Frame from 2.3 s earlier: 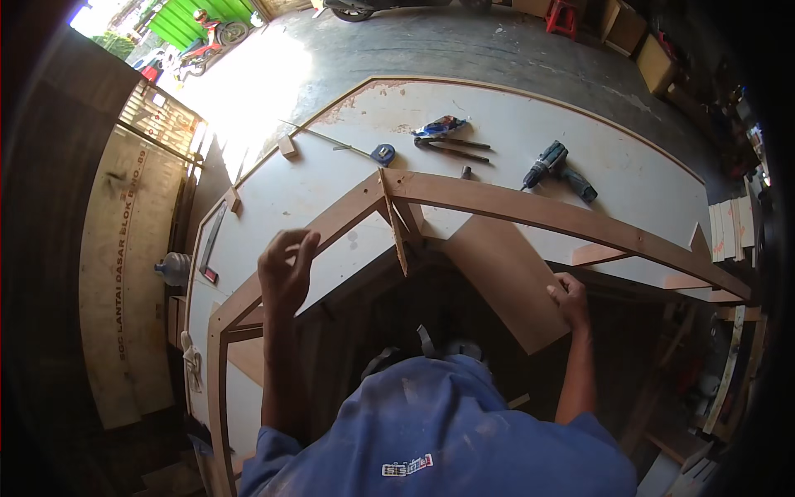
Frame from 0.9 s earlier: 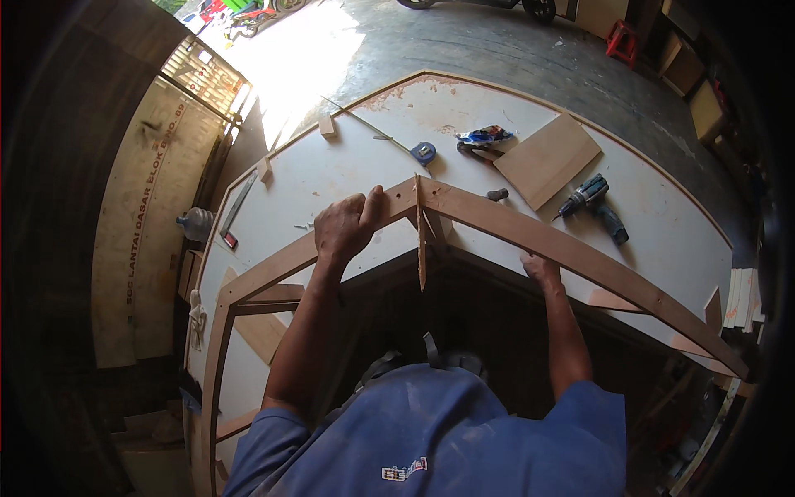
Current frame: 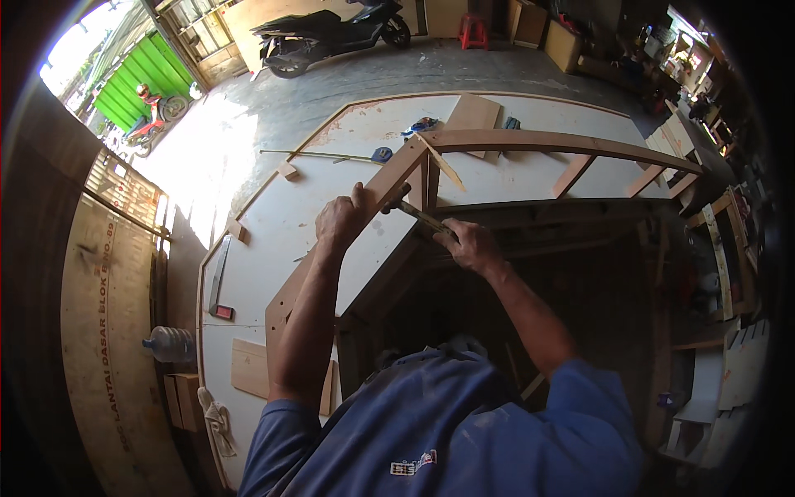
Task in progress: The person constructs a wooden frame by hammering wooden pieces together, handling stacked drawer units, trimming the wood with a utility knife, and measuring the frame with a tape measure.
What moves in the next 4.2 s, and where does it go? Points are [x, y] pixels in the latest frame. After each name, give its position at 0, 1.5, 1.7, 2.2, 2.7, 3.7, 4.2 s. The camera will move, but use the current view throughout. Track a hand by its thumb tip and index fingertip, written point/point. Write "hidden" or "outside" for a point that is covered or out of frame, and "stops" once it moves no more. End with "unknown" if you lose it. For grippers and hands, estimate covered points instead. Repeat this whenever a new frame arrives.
ball-peen hammer: [422, 217] [398, 220] [380, 254] [385, 250] [435, 271] [524, 148] [515, 158]
left hand: [360, 186]/[355, 215] [355, 185]/[355, 212] [356, 187]/[356, 214] [356, 189]/[354, 215] [353, 189]/[348, 216] [391, 151]/[388, 157] [420, 206]/[397, 197]
right hand: [438, 236]/[447, 228] [431, 232]/[444, 229] [420, 261]/[431, 253] [421, 259]/[434, 251] [442, 294]/[452, 289] [505, 198]/[510, 194] [503, 203]/[508, 192]

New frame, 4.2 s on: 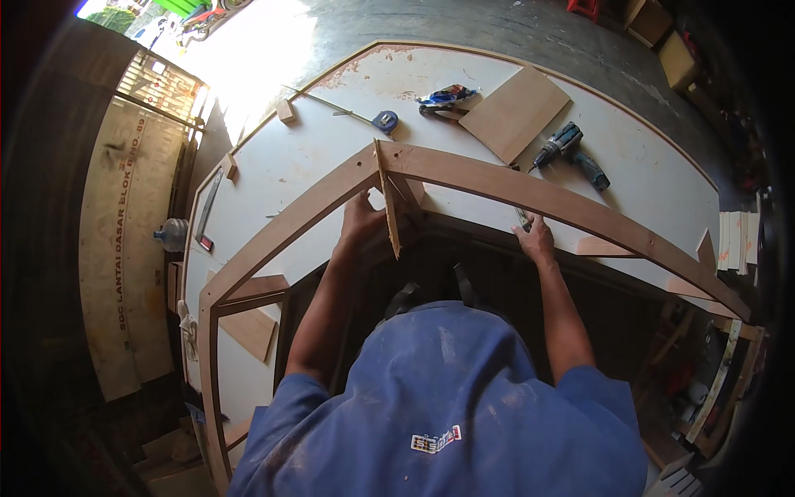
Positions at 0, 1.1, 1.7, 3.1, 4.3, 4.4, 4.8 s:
ball-peen hammer: [522, 214] [524, 207] [476, 191] hidden [487, 202] [494, 202] [511, 198]
left hand: [395, 208]/[376, 186] [374, 172]/[380, 156] unknown
right hand: [515, 225]/[529, 213] [525, 207]/[529, 204] [474, 166]/[480, 175] [461, 177]/[469, 184] [472, 183]/[481, 190] [482, 188]/[492, 194] [514, 205]/[524, 213]

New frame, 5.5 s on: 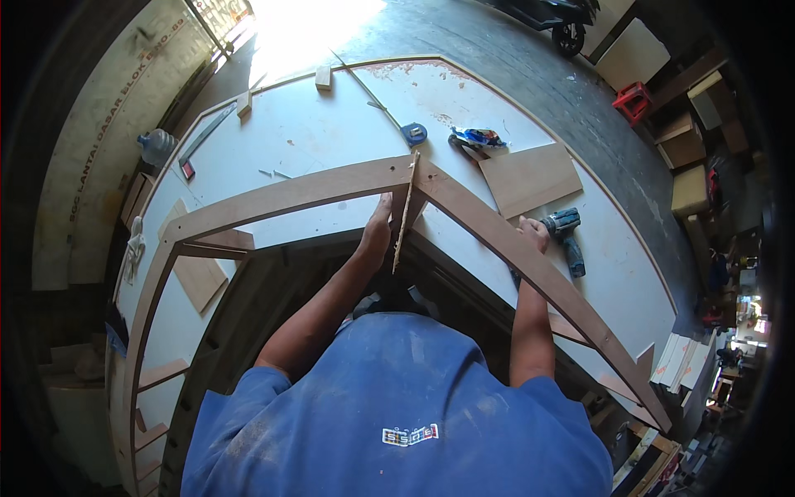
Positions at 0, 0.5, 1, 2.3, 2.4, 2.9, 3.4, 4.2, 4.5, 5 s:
rectangular plywood panel: [530, 179] [537, 175] [523, 273] [336, 225] [337, 224] [335, 222] [336, 219] [330, 220] [332, 224] [338, 220]
left hand: [382, 199]/[400, 201] [372, 243]/[379, 248] [382, 291]/[379, 281] [312, 228]/[306, 223] [312, 224]/[306, 219] [315, 224]/[306, 217] [316, 225]/[306, 219] [319, 222]/[317, 215] stops
right hand: [518, 217]/[520, 221] [525, 195]/[521, 203] [517, 332]/[518, 323] [437, 340]/[449, 332] [438, 342]/[449, 334] [436, 338]/[446, 330] [428, 332]/[438, 324] [424, 329]/[434, 319] [422, 325]/[434, 314] [412, 321]/[423, 310]

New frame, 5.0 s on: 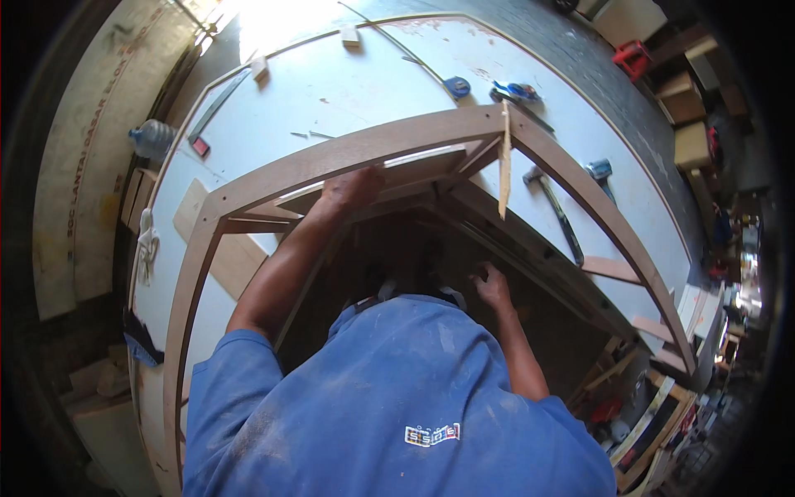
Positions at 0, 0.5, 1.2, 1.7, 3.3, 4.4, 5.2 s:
rectangular plywood panel: [397, 176] [373, 196] [379, 199] [387, 196] [353, 198] [352, 193] [348, 198]
left hand: [381, 181]/[375, 174] [381, 168]/[379, 164] [384, 169]/[383, 162] [383, 172]/[386, 168] [200, 200]/[211, 204] [228, 196]/[216, 189] [244, 209]/[214, 185]
right hand: [471, 277]/[479, 264] [415, 182]/[413, 167] [416, 177]/[406, 155] [417, 176]/[407, 155] [413, 172]/[406, 160] [402, 176]/[400, 165] [399, 174]/[397, 168]

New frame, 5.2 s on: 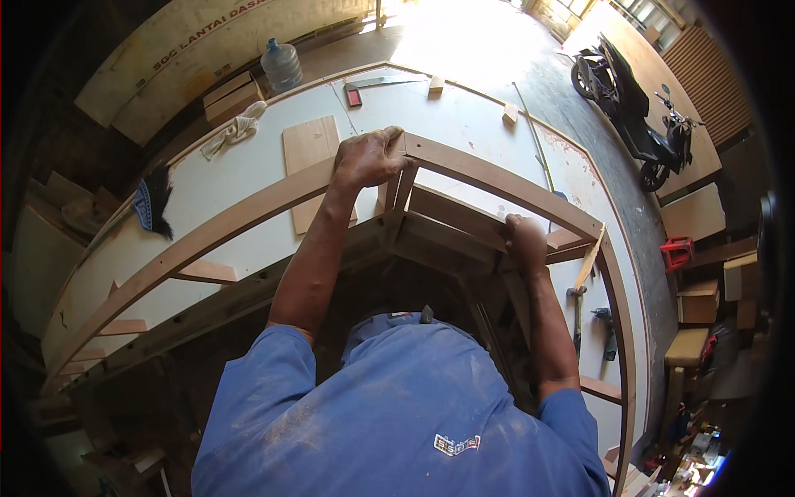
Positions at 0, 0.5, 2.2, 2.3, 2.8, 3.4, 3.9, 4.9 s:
rectangular plywood panel: [462, 220] [505, 320] [603, 265] stops
ball-peen hammer: [578, 321] [578, 321] [548, 337] [544, 333] [570, 190] [395, 108] [410, 86] [448, 121]
left hand: [416, 163]/[395, 129] [408, 159]/[396, 135] [405, 164]/[372, 148] [408, 166]/[378, 141] [508, 183]/[497, 168] [508, 178]/[491, 181] [505, 185]/[490, 182] [403, 184]/[369, 170]
right hand: [506, 229]/[509, 224] [520, 349]/[525, 350] [552, 354]/[556, 350] [551, 356]/[555, 351] [581, 219]/[584, 198] [409, 90]/[410, 94] [430, 78]/[433, 83] [471, 124]/[472, 137]

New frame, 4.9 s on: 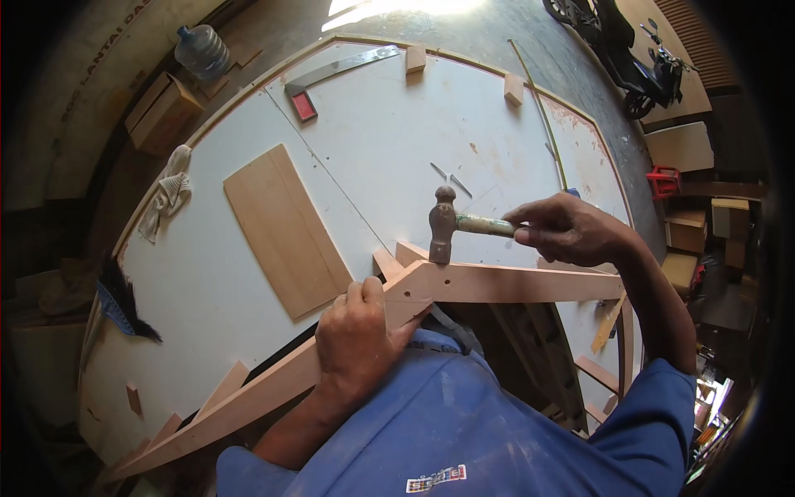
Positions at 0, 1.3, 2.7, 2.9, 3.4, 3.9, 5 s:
ball-peen hammer: [482, 225] [562, 374] [577, 343] stops
left hand: [422, 313]/[374, 305] [571, 264]/[546, 254] [613, 250]/[590, 241] [592, 245]/[566, 238] [586, 232]/[579, 219] outside [455, 400]/[452, 388]
right hand: [516, 233]/[508, 226] [555, 384]/[555, 378] [468, 391]/[473, 389] [446, 398]/[446, 397] [441, 388]/[439, 388] [363, 417]/[364, 415] [366, 445]/[363, 445]

